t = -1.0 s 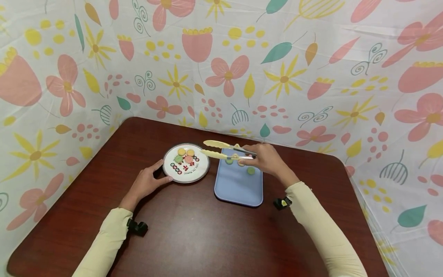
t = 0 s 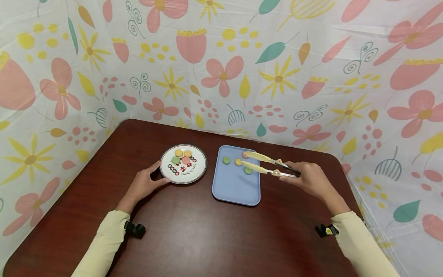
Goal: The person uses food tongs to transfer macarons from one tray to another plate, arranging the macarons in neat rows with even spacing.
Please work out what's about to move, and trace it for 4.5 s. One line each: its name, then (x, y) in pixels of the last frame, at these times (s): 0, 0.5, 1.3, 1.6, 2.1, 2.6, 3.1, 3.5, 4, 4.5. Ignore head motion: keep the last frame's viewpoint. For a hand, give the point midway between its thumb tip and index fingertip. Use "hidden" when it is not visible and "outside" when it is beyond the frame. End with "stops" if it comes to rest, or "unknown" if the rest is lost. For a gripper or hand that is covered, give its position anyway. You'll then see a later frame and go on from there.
yellow-tipped food tongs: (269, 165) (273, 174) (273, 175) (273, 175) (272, 175) (267, 163) (250, 156) (234, 155) (225, 157) (219, 159)
green macaron: (248, 171) (248, 171) (248, 171) (248, 170) (248, 168) (242, 157) (225, 152) (211, 153) (202, 157) (197, 158)
right hand: (290, 171) (292, 179) (291, 180) (290, 181) (290, 179) (285, 167) (266, 159) (253, 158) (242, 159) (237, 160)

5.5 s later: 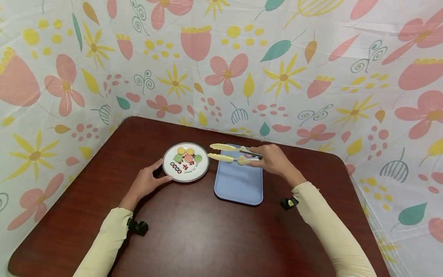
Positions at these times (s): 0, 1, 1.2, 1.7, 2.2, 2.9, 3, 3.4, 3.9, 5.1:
yellow-tipped food tongs: (235, 154) (270, 162) (269, 165) (266, 167) (265, 168) (268, 166) (269, 164) (262, 156) (237, 155) (203, 163)
yellow macaron: (241, 162) (241, 162) (241, 162) (241, 162) (242, 160) (243, 158) (243, 155) (235, 148) (208, 150) (177, 163)
right hand: (254, 157) (287, 166) (287, 169) (283, 171) (282, 172) (284, 170) (284, 168) (279, 160) (255, 158) (220, 166)

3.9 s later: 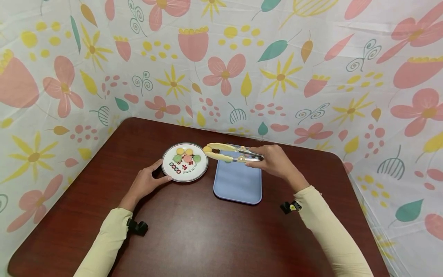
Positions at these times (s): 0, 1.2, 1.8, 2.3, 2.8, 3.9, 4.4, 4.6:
yellow-tipped food tongs: (235, 154) (202, 163) (200, 165) (203, 163) (233, 150) (253, 163) stops
yellow macaron: (207, 149) (176, 163) (176, 166) stops
right hand: (254, 157) (219, 165) (217, 167) (221, 164) (249, 154) (268, 167) stops

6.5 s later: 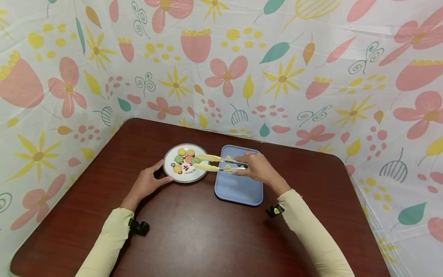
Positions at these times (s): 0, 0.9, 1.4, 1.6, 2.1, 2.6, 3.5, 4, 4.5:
yellow-tipped food tongs: (221, 163) (211, 168) (220, 161) (230, 156) (258, 154) (271, 158) stops
green macaron: (197, 161) (189, 167) stops
right hand: (240, 167) (229, 170) (238, 164) (248, 159) (274, 158) (288, 163) stops

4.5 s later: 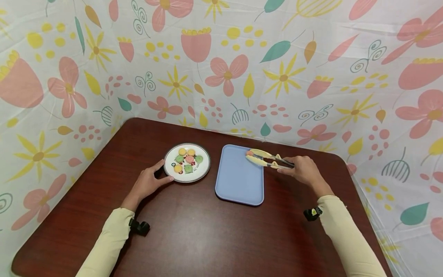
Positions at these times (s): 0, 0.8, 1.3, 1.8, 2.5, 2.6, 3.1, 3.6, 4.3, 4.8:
yellow-tipped food tongs: (271, 160) (273, 160) (269, 156) (252, 157) (230, 165) (228, 166) (222, 166) (223, 167) (247, 161) (272, 166)
pink macaron: (250, 153) (249, 153) (242, 148) (224, 152) (205, 163) (203, 164) (198, 166) stops
right hand: (288, 165) (289, 165) (286, 160) (269, 161) (248, 167) (246, 168) (240, 169) (240, 169) (265, 166) (287, 172)

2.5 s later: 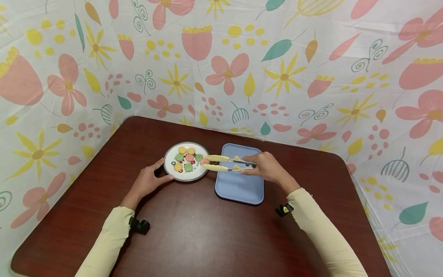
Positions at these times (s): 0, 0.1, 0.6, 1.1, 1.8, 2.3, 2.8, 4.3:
yellow-tipped food tongs: (230, 164) (228, 165) (222, 165) (223, 166) (247, 161) (272, 165) (292, 170) hidden
right hand: (248, 166) (246, 167) (240, 168) (241, 168) (265, 165) (287, 171) (305, 177) unknown

